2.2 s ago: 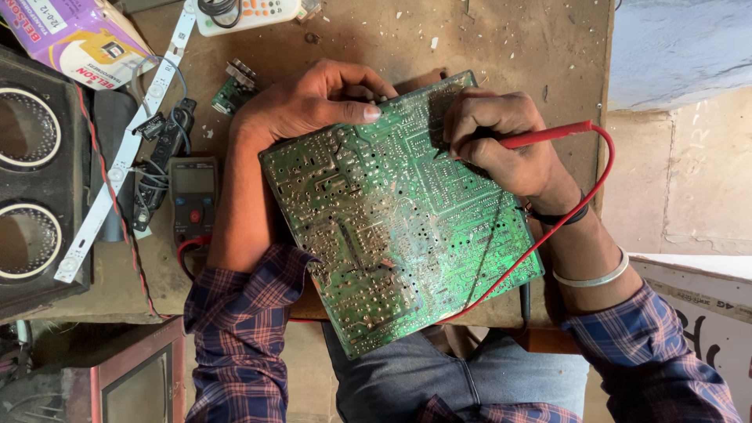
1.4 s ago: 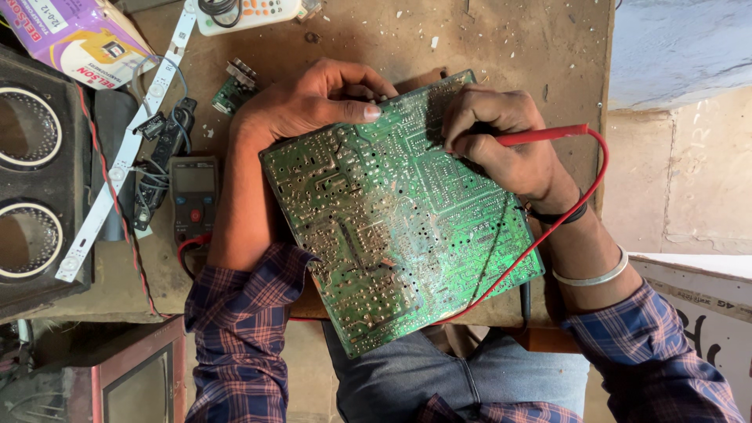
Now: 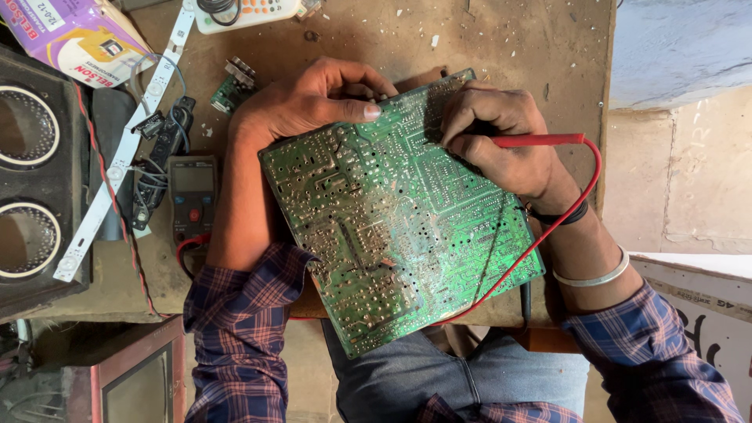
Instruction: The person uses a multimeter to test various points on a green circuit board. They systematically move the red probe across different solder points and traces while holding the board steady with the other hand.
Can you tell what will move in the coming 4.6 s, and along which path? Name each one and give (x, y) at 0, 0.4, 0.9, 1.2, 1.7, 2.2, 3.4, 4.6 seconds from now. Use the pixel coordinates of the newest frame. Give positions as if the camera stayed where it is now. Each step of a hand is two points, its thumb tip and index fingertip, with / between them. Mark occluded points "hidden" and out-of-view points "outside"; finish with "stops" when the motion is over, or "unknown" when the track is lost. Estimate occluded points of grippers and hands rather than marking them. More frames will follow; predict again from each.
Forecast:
red multimeter probe: (515, 141) (515, 141) (489, 142) (494, 146) (474, 152) (460, 161) (459, 156) (442, 158)
right hand: (465, 143)/(451, 143) (466, 144)/(450, 142) (437, 144)/(434, 132) (450, 150)/(435, 141) (431, 162)/(416, 142) (424, 171)/(407, 151) (419, 167)/(405, 150) (396, 164)/(391, 148)

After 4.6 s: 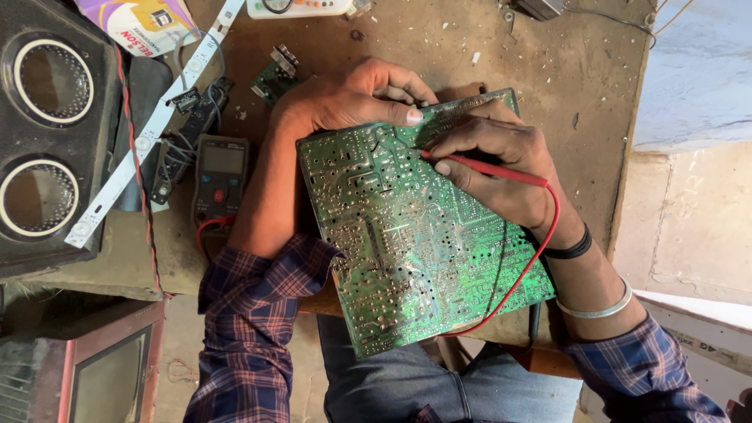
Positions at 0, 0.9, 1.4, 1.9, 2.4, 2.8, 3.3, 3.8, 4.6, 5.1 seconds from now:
red multimeter probe: (482, 168) (478, 171) (480, 176) stops
right hand: (435, 169)/(433, 152) (435, 176)/(430, 156) (437, 184)/(432, 163) (436, 193)/(432, 171) (437, 192)/(432, 170) (440, 192)/(431, 170) (436, 189)/(429, 169) (437, 186)/(430, 163) (438, 177)/(434, 164) (438, 184)/(436, 168)

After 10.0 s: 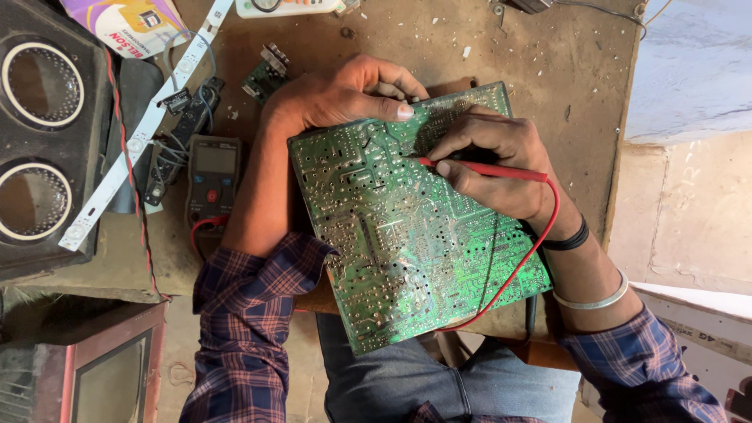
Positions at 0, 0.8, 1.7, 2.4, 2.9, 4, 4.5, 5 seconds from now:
red multimeter probe: (481, 169) (471, 163) (471, 158) (472, 159) (487, 152) (499, 161) (507, 156) (498, 156)
right hand: (441, 170)/(437, 157) (431, 168)/(425, 150) (432, 160)/(430, 140) (434, 161)/(429, 144) (449, 144)/(447, 133) (467, 156)/(455, 148) (471, 147)/(462, 144) (463, 147)/(453, 144)

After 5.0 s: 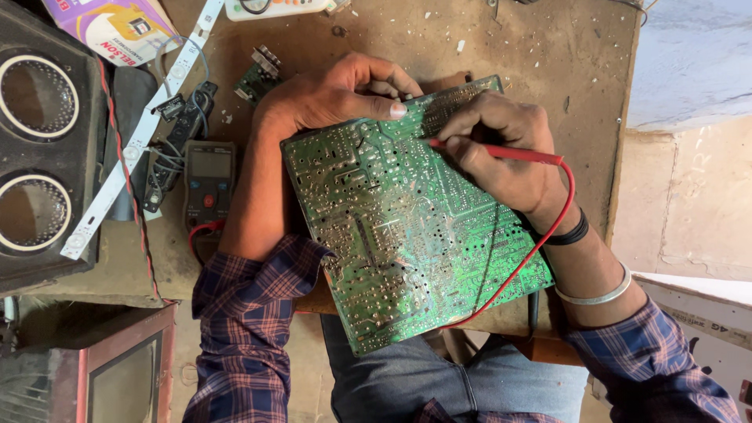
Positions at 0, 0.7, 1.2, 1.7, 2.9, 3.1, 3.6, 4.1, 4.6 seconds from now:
red multimeter probe: (493, 152) (490, 157) (488, 168) (489, 167) (485, 168) (490, 179) (479, 183) stops
right hand: (457, 143)/(448, 141) (455, 152)/(444, 148) (448, 168)/(442, 164) (453, 167)/(445, 160) (447, 166)/(446, 157) (445, 177)/(444, 171) (443, 187)/(432, 186) (443, 185)/(430, 183) (437, 189)/(428, 188)

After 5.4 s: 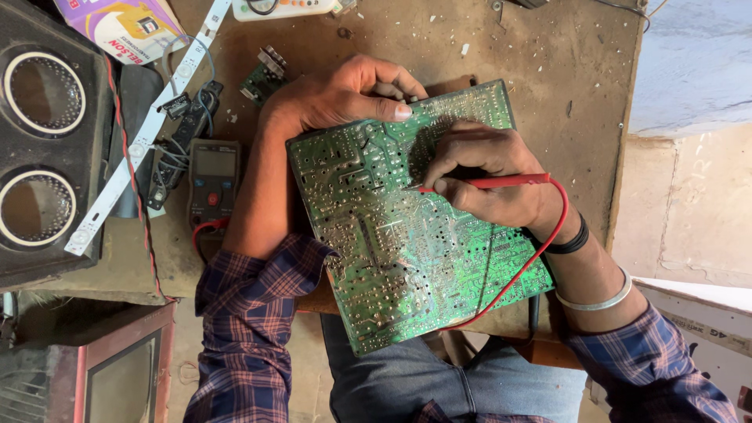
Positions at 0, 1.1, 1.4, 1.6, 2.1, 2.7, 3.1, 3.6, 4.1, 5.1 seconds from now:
right hand: (439, 190)/(431, 188) (441, 193)/(434, 189) (438, 191)/(431, 187) (439, 193)/(433, 188) (438, 193)/(430, 187) (437, 193)/(430, 191) (447, 190)/(434, 187) (449, 188)/(436, 185) (454, 191)/(442, 189) (457, 192)/(444, 191)

